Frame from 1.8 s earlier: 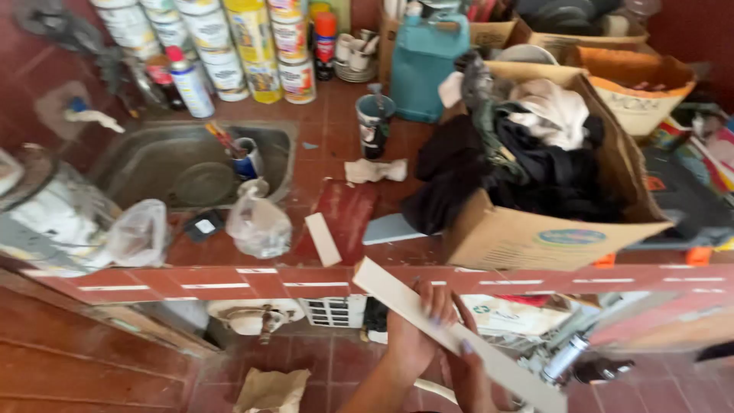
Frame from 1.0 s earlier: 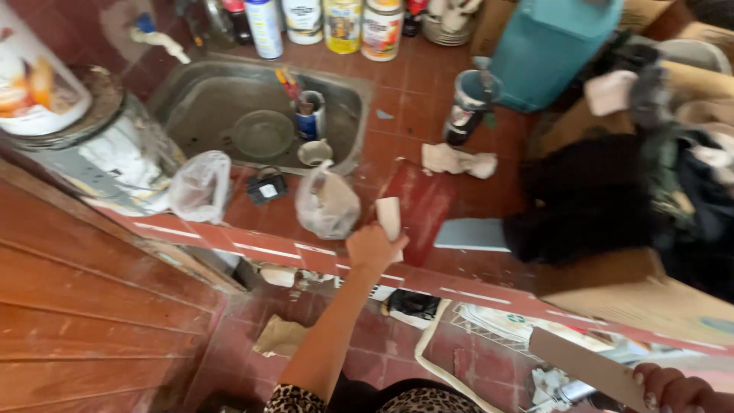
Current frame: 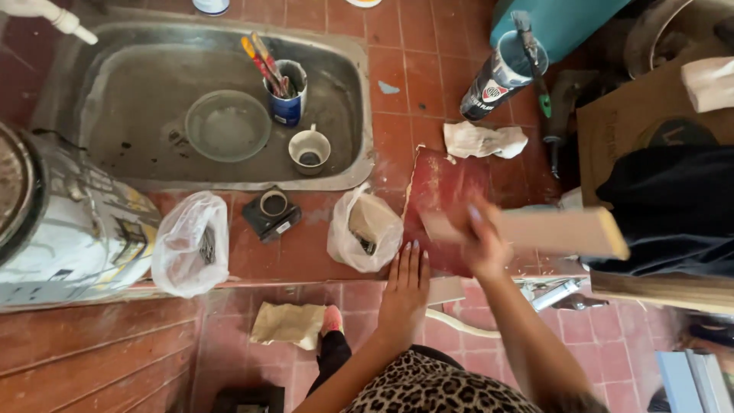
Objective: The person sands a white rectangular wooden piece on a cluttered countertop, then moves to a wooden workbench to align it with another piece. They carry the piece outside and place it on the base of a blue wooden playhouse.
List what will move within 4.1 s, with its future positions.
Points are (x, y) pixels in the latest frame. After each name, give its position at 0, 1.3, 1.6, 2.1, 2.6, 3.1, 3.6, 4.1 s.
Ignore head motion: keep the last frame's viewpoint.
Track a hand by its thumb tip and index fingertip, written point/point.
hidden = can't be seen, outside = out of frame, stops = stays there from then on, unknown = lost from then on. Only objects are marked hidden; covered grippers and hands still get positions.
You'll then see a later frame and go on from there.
long white wooden strip: (522, 231) (629, 169) (698, 268) (697, 244) (642, 230) (507, 205) (508, 179) (502, 200)
short white wooden piece: (436, 291) (470, 315) (519, 372) (525, 380) (500, 378) (456, 329) (460, 323) (463, 325)
left hand: (421, 283)/(425, 254) (429, 291)/(431, 258) (457, 308)/(455, 263) (451, 320)/(461, 279) (450, 324)/(452, 283) (417, 291)/(419, 265) stops
right hand: (470, 222)/(477, 220) (541, 203)/(546, 194) outside/(710, 267) outside/(692, 219) outside/(664, 194) (432, 238)/(452, 233) (427, 240)/(437, 233) (415, 250)/(426, 241)

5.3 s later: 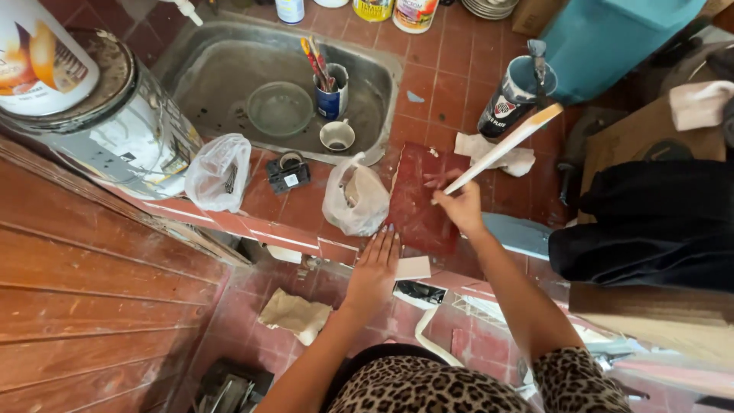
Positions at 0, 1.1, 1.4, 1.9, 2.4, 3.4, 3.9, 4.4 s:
long white wooden strip: (501, 150) (489, 160) (483, 155) (541, 150) (506, 172) (503, 257) (504, 290) (500, 301)
short white wooden piece: (405, 268) (407, 265) (407, 264) (429, 286) (428, 286) (379, 277) (378, 271) (375, 269)
left hand: (392, 261)/(398, 238) (393, 258)/(398, 237) (393, 258)/(399, 238) (431, 278)/(420, 227) (414, 266)/(423, 224) (362, 274)/(389, 251) (369, 265)/(387, 243) (369, 256)/(385, 243)
right hand: (422, 199)/(430, 189) (416, 210)/(421, 194) (418, 206)/(425, 192) (517, 159)/(488, 156) (475, 174)/(459, 179) (449, 227)/(451, 225) (461, 261)/(463, 263) (467, 267)/(446, 282)

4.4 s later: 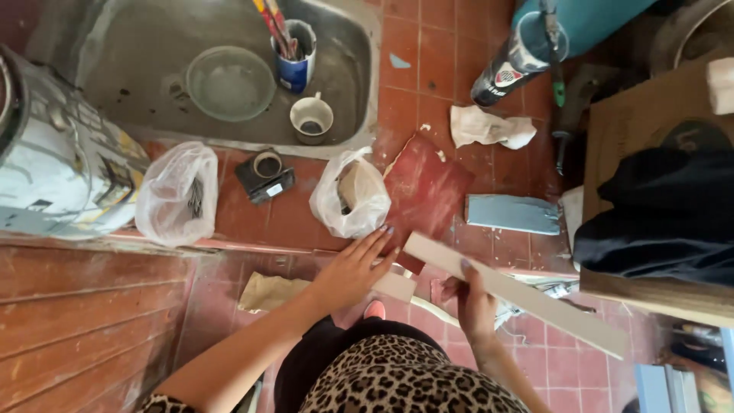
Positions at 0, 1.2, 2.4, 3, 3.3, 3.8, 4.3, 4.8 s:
long white wooden strip: (514, 294) (495, 311) (520, 297) (516, 317) (539, 270) (527, 287) (520, 277) (525, 296)
right hand: (477, 260)/(455, 277) (448, 287)/(456, 260) (469, 277)/(469, 261) (496, 271)/(505, 243) (497, 252)/(496, 246) (483, 258)/(473, 266) (476, 259)/(469, 258) (476, 263)/(464, 278)

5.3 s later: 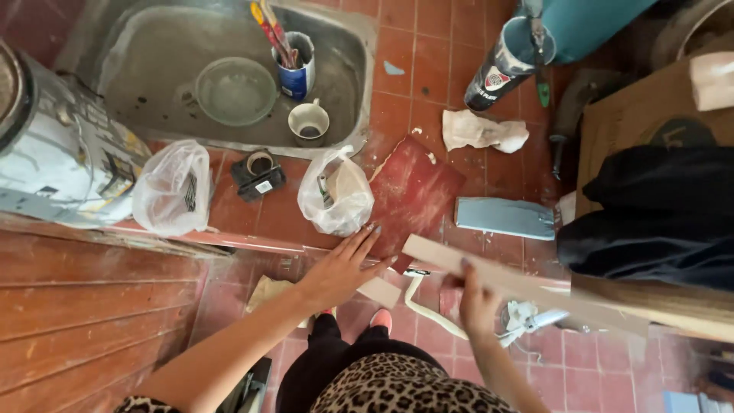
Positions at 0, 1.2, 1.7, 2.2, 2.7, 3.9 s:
long white wooden strip: (522, 287) outside outside outside outside outside
short white wooden piece: (376, 289) outside outside outside outside outside
left hand: (357, 270)/(392, 257) outside outside outside outside outside
right hand: (470, 259)/(466, 262) outside outside outside outside outside

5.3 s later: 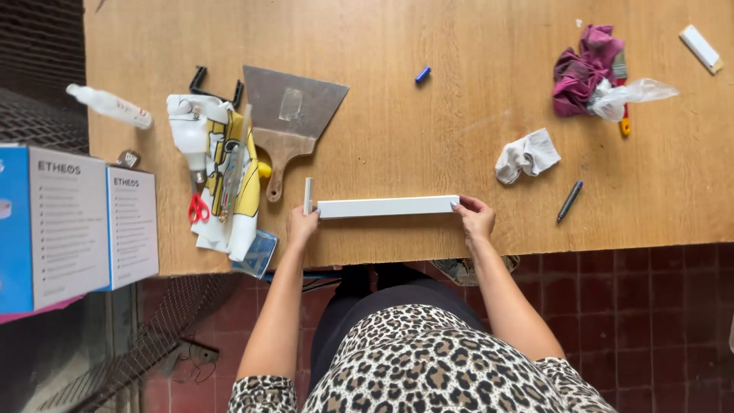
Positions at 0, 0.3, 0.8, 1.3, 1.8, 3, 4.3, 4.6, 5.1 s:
long white wooden strip: (388, 206) (386, 205) (384, 203) (384, 206) (385, 204) (383, 203) (372, 205) (382, 188) (429, 151)
short white wooden piece: (307, 200) (311, 202) (308, 204) (307, 203) (303, 210) (306, 219) (256, 296) (263, 284) (274, 277)
left hand: (319, 211)/(316, 207) (318, 215)/(318, 212) (312, 214)/(312, 210) (316, 216)/(317, 214) (318, 220)/(314, 214) (322, 225)/(312, 218) (273, 286)/(260, 270) (280, 277)/(269, 259) (290, 274)/(281, 255)
right hand: (452, 204)/(461, 192) (453, 205)/(460, 191) (448, 201)/(455, 188) (449, 203)/(457, 192) (448, 201)/(455, 189) (448, 201)/(453, 189) (387, 219)/(380, 199) (403, 209)/(381, 198) (449, 175)/(410, 163)

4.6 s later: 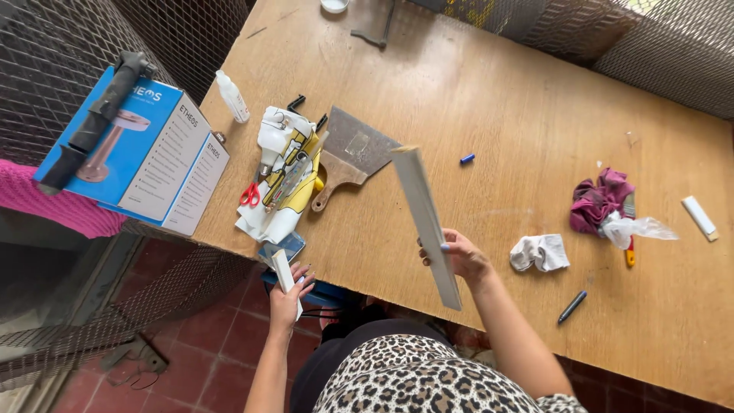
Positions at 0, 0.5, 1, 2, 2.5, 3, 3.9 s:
long white wooden strip: (427, 227) (480, 204) (483, 215) (457, 208) (439, 206) (440, 198) (439, 198)
short white wooden piece: (286, 282) (296, 280) (293, 286) (395, 235) (380, 233) stops
long white wooden strip: hidden (498, 184) (474, 215) (435, 200) (416, 195) stops
left hand: (303, 281)/(298, 263) (312, 282)/(310, 263) (310, 287)/(307, 269) (417, 252)/(417, 234) (401, 246)/(399, 226) stops
right hand: (441, 248)/(422, 236) (491, 227)/(460, 209) (484, 211)/(466, 220) (444, 203)/(435, 198) (438, 214)/(437, 202) (439, 204)/(439, 193) (440, 204)/(440, 194)

